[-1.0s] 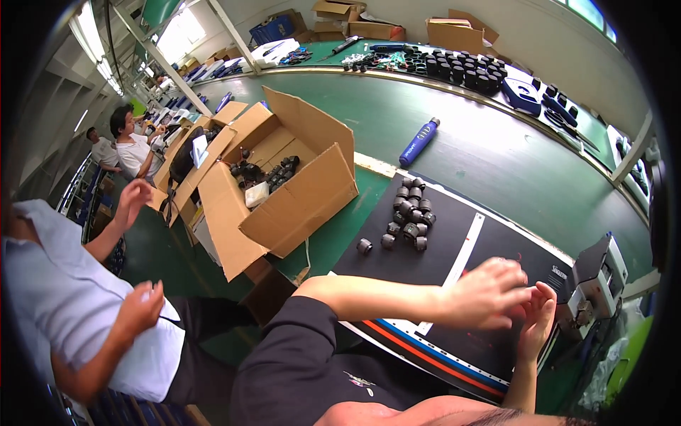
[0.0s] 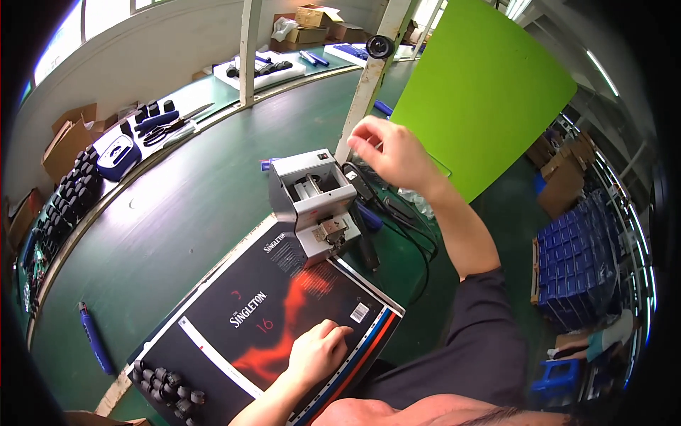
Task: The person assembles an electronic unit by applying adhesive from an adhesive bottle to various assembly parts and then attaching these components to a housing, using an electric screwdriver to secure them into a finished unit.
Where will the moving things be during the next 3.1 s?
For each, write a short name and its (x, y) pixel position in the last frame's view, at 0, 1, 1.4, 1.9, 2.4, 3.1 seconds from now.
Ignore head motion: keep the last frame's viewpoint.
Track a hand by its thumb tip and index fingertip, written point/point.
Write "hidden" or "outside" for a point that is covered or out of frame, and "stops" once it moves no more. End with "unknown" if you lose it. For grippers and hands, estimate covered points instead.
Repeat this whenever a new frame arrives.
blue cylindrical housing: (269, 164) (268, 128) (296, 306) (293, 301) (295, 296) (310, 301)
black electric screwdriver: (366, 247) (366, 247) (366, 247) (364, 235) (453, 219) (442, 181)
left hand: (343, 339)/(348, 333) (310, 311)/(300, 311) (313, 329)/(290, 301) (300, 320)/(288, 292) (299, 316)/(285, 291) (316, 311)/(308, 287)
right hand: (348, 146)/(352, 144) (263, 142)/(262, 86) (317, 303)/(319, 278) (363, 222)/(369, 210) (475, 198)/(439, 196) (495, 185)/(463, 126)

